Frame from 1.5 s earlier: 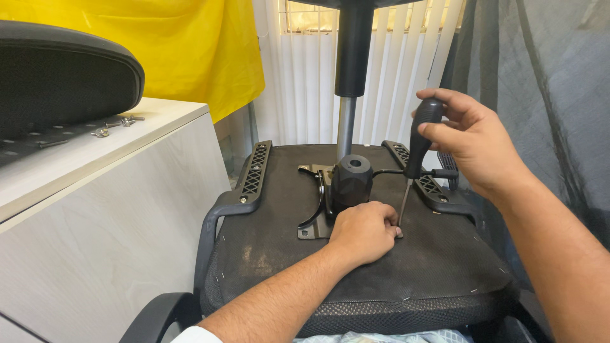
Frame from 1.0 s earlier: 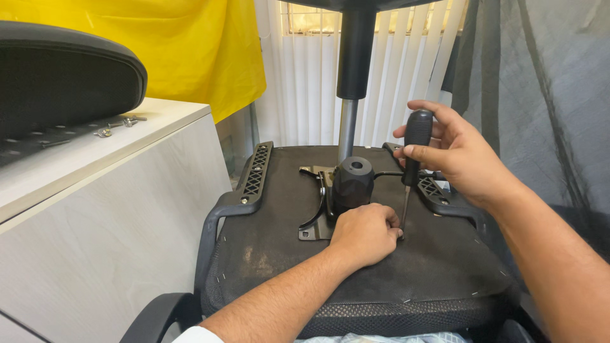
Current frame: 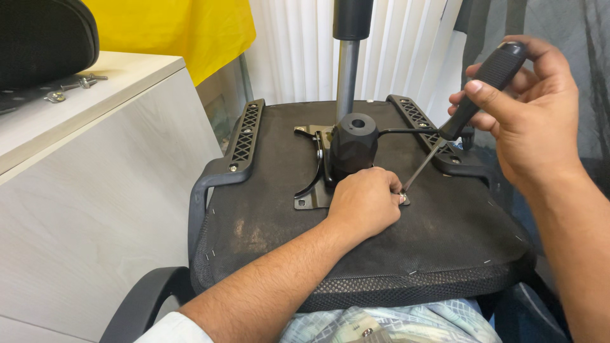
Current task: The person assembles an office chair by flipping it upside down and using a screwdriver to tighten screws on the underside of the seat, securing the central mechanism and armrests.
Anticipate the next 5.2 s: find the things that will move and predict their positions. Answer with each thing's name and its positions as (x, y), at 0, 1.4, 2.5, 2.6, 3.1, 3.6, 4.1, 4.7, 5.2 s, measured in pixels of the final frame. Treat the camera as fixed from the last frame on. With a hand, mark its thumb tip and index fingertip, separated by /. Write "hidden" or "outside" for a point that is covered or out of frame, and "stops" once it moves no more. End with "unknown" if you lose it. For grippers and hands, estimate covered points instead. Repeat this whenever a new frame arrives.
black-handled screwdriver: (462, 115) (463, 116) (467, 116) (467, 116) (465, 119) (457, 119) (445, 117) (439, 116) (436, 116)
right hand: (473, 83)/(507, 42) (478, 87)/(501, 47) (486, 83)/(517, 39) (486, 84)/(515, 39) (483, 88)/(515, 48) (461, 81)/(482, 44) (456, 69)/(462, 42) (456, 65)/(458, 30) (449, 66)/(450, 33)

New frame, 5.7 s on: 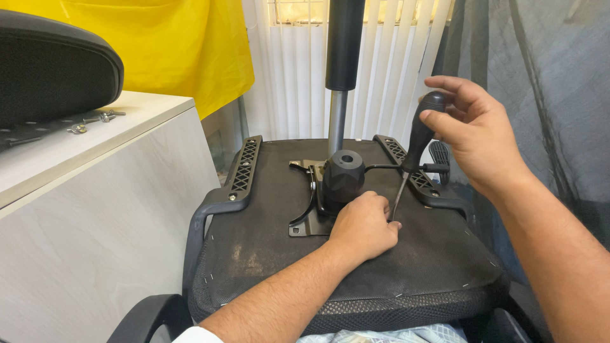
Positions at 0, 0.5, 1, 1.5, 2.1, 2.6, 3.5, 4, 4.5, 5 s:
right hand: (424, 115)/(423, 90) (421, 112)/(419, 90) (421, 112)/(418, 89) (421, 115)/(422, 91) (430, 112)/(424, 86) (422, 112)/(421, 88) (408, 118)/(412, 90) (409, 111)/(410, 90) (408, 118)/(413, 87) (437, 115)/(445, 84)

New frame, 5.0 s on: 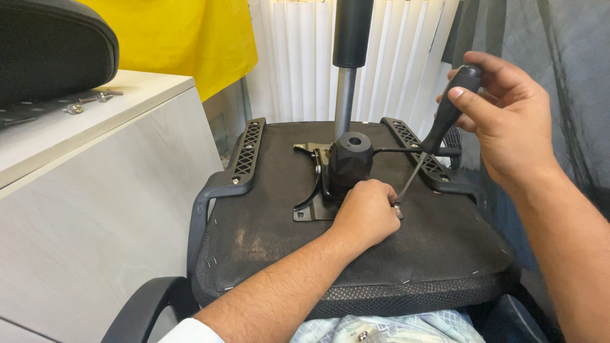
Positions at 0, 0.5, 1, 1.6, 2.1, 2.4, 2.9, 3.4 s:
right hand: (453, 92)/(464, 58) (467, 94)/(475, 62) (462, 92)/(474, 67) (454, 91)/(460, 67) (448, 89)/(448, 66) (452, 83)/(450, 64) (459, 83)/(453, 65) (450, 84)/(445, 64)

